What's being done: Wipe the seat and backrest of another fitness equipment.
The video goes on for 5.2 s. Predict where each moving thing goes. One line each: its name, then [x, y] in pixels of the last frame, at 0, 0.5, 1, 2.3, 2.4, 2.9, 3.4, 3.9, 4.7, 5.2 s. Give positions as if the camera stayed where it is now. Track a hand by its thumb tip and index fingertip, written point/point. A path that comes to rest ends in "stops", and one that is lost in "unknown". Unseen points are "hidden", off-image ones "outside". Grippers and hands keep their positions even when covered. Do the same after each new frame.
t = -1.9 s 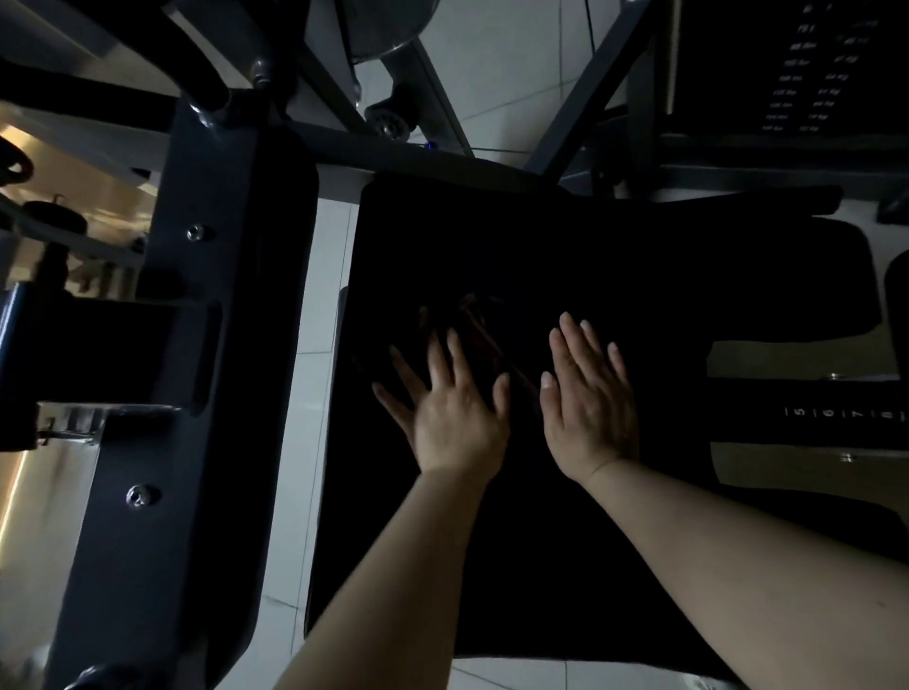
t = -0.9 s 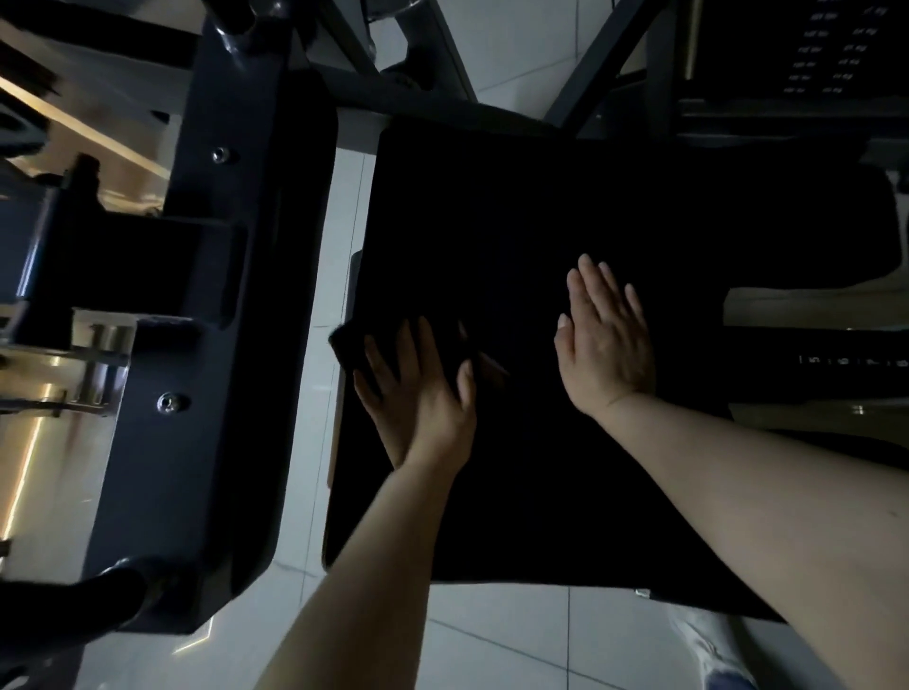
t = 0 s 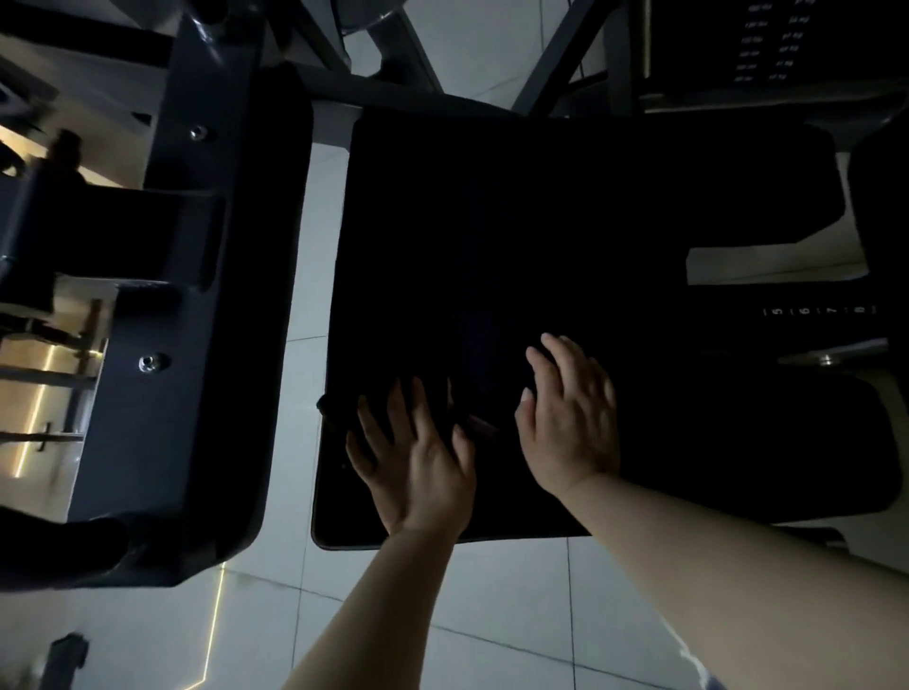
dark brown cleaning cloth: [403, 424] [406, 400] [378, 465] [348, 469] [345, 449] [362, 494] [351, 441] [376, 509] [543, 399] [532, 346]
left hand: [456, 428]/[415, 390] [450, 403]/[409, 364] [434, 473]/[388, 428] [389, 467]/[351, 437] [374, 441]/[337, 415] [415, 497]/[380, 456] [411, 444]/[355, 408] [435, 542]/[400, 492] [575, 431]/[570, 392] [437, 382]/[416, 344]
right hand: [532, 384]/[538, 350] [531, 389]/[538, 351] [487, 439]/[490, 422] [476, 445]/[476, 393] [477, 443]/[475, 392] [476, 441]/[478, 392] [478, 443]/[477, 393] [488, 432]/[474, 397] [606, 391]/[570, 378] [504, 373]/[483, 350]

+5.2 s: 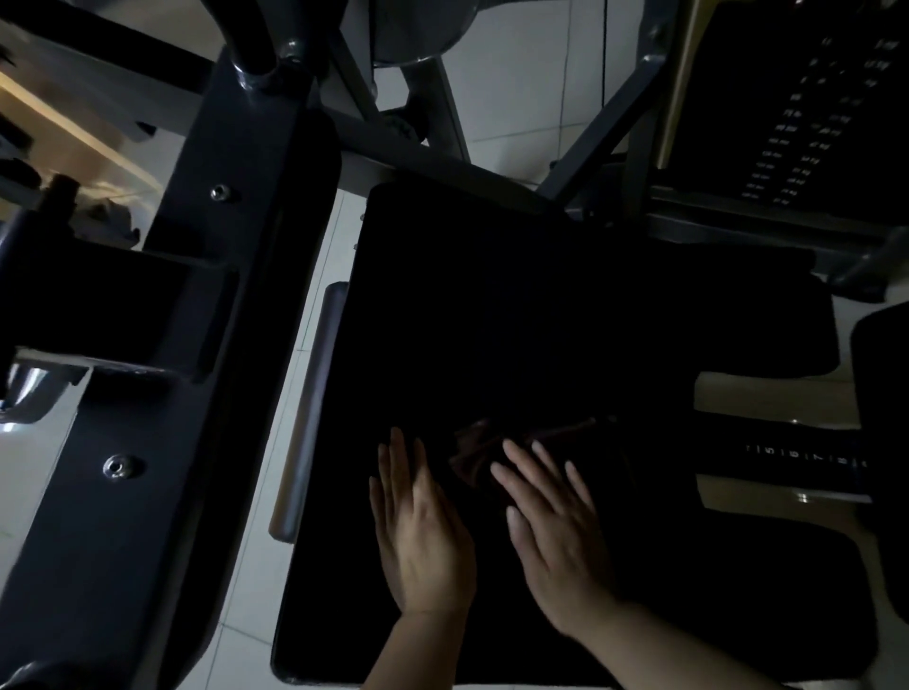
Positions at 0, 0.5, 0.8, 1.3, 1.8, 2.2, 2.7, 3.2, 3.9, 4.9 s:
dark brown cleaning cloth: [540, 469] [550, 395] [538, 306] [502, 215] [672, 258] [603, 248] [782, 280] [655, 280] [812, 308] [779, 323]
left hand: [433, 488]/[415, 437] [462, 409]/[408, 371] [465, 407]/[433, 362] [482, 401]/[469, 350] [484, 399]/[467, 349] [482, 395]/[464, 349] [486, 395]/[463, 347] [536, 352]/[488, 314] [553, 348]/[517, 302] [556, 348]/[518, 301]
right hand: [508, 497]/[486, 460] [520, 445]/[519, 397] [488, 320]/[479, 282] [467, 239]/[472, 196] [662, 227]/[662, 249] [599, 255]/[594, 220] [769, 278]/[770, 289] [631, 307]/[627, 291] [772, 321]/[777, 318] [734, 320]/[741, 317]

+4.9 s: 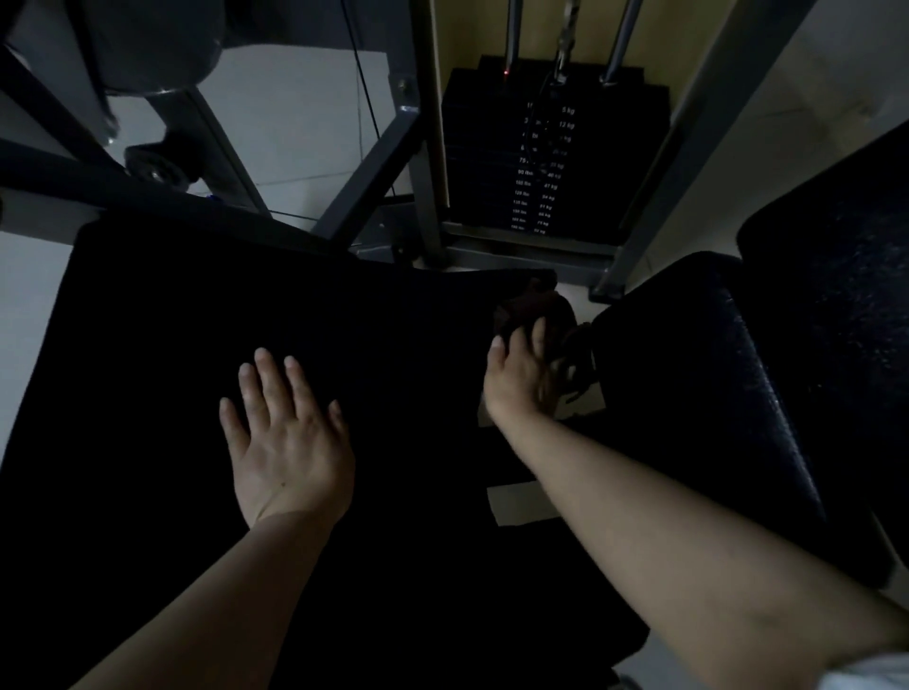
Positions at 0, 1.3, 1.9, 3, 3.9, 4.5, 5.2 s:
dark brown cleaning cloth: [537, 334] [465, 482] [477, 476] [528, 557] [495, 564] [534, 541] [627, 599]
left hand: [325, 397]/[275, 351] [327, 397]/[277, 351] [329, 396]/[280, 351] [374, 493]/[361, 436] [387, 558]/[381, 508] [394, 559]/[381, 504] [399, 559]/[383, 500]
right hand: [501, 337]/[511, 333] [406, 554]/[440, 522] [453, 513]/[467, 474] [491, 619]/[499, 585] [438, 607]/[449, 527] [500, 560]/[505, 509] [600, 619]/[619, 585]

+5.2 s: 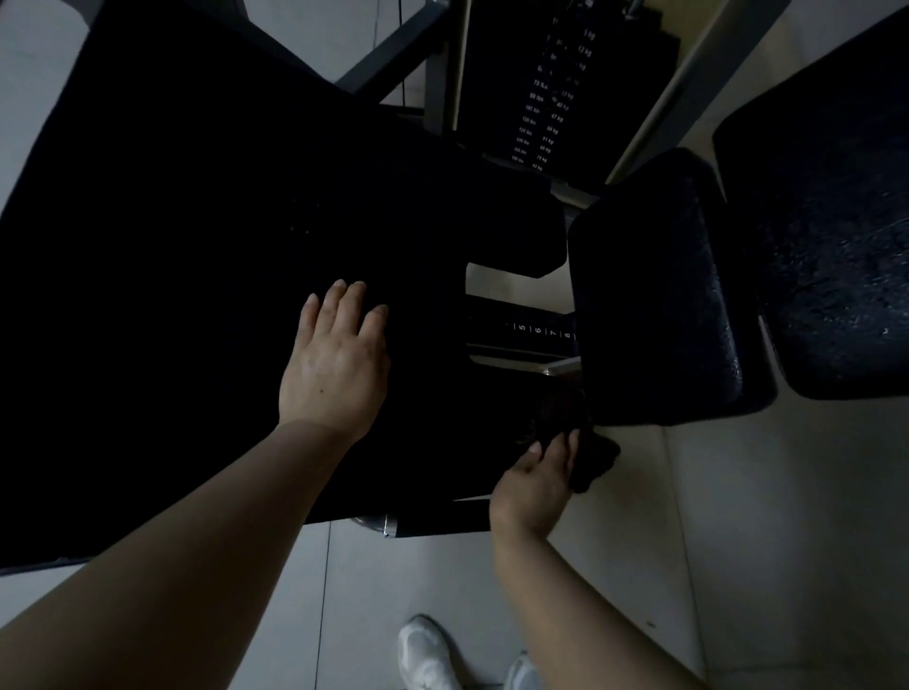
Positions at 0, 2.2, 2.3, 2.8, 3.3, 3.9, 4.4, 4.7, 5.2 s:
dark brown cleaning cloth: [564, 434] [254, 430] [262, 435] [239, 451] outside [69, 570] [9, 343] [44, 231] [61, 193]
left hand: [388, 333]/[374, 305] [331, 420]/[326, 385] [349, 434]/[323, 393] [292, 455]/[248, 417] [59, 407]/outside [195, 492]/[97, 510] [65, 338]/outside [75, 220]/[4, 200] [137, 231]/[61, 194]
right hand: [539, 444]/[559, 428] [418, 398]/[418, 365] [453, 384]/[443, 336] [358, 300]/[379, 252] [361, 300]/[377, 252] [360, 305]/[379, 262] [362, 308]/[380, 268] [361, 299]/[377, 268] [362, 293]/[377, 266]

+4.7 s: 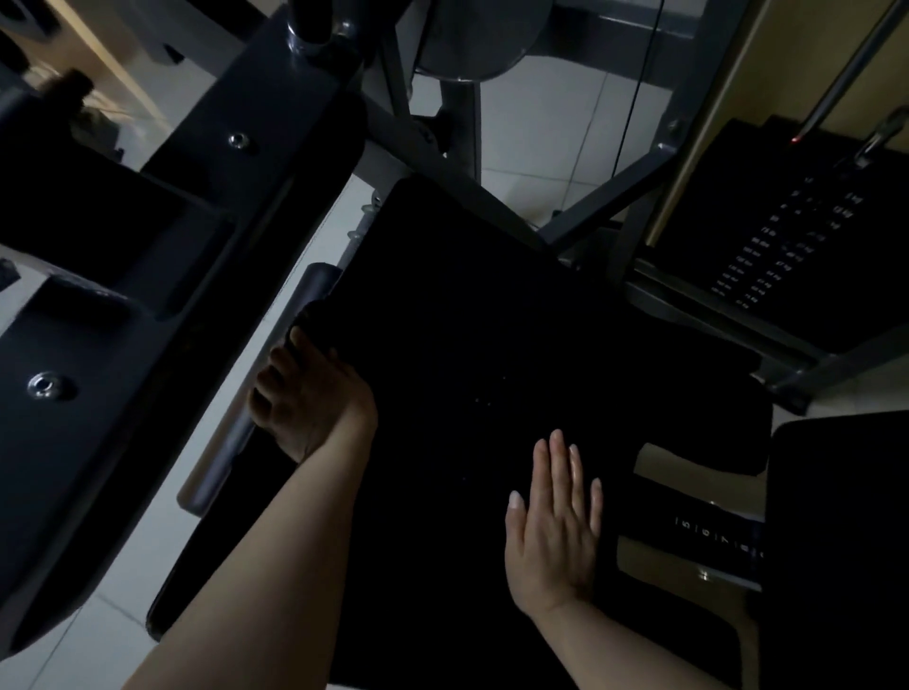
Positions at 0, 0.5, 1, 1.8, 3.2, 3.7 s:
dark brown cleaning cloth: [305, 367] [325, 350] [419, 203] [464, 502] [507, 499] [495, 544]
left hand: [326, 363]/[290, 339] [363, 386]/[324, 347] [452, 230]/[439, 188] [449, 591]/[483, 548] [575, 558]/[596, 522] [572, 608]/[593, 568]
right hand: [521, 483]/[542, 441] [524, 478]/[542, 439] [523, 474]/[540, 433] [545, 482]/[553, 441] [717, 545]/[693, 491] [671, 564]/[643, 494]

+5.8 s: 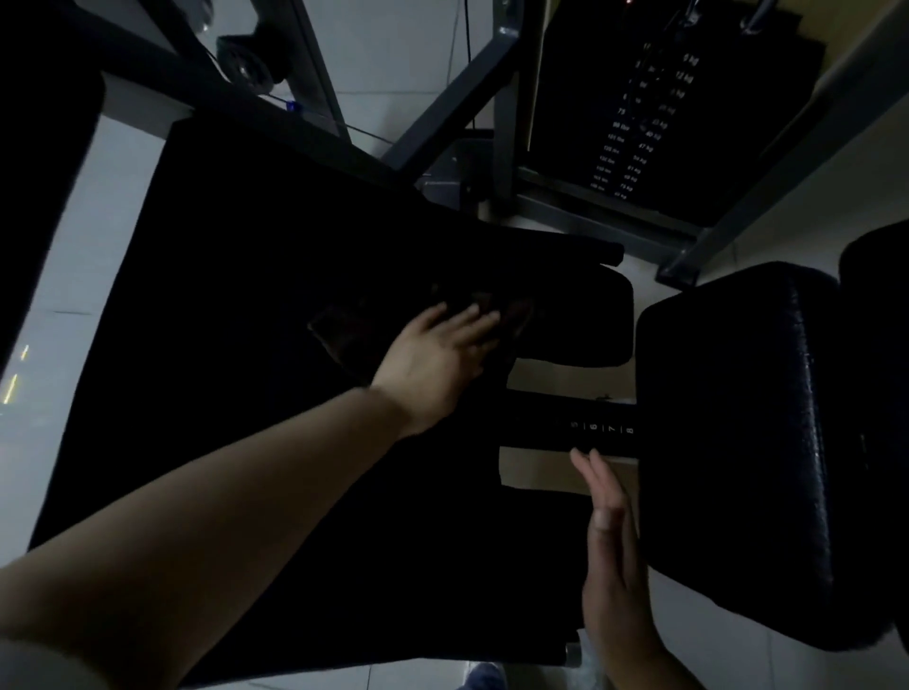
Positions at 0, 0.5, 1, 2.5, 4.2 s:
dark brown cleaning cloth: [415, 334] [476, 264] [524, 295] [475, 392] hidden
left hand: [476, 367]/[498, 341] [542, 259]/[552, 231] [568, 325]/[593, 293] [432, 371]/[422, 348] [381, 398]/[394, 347]

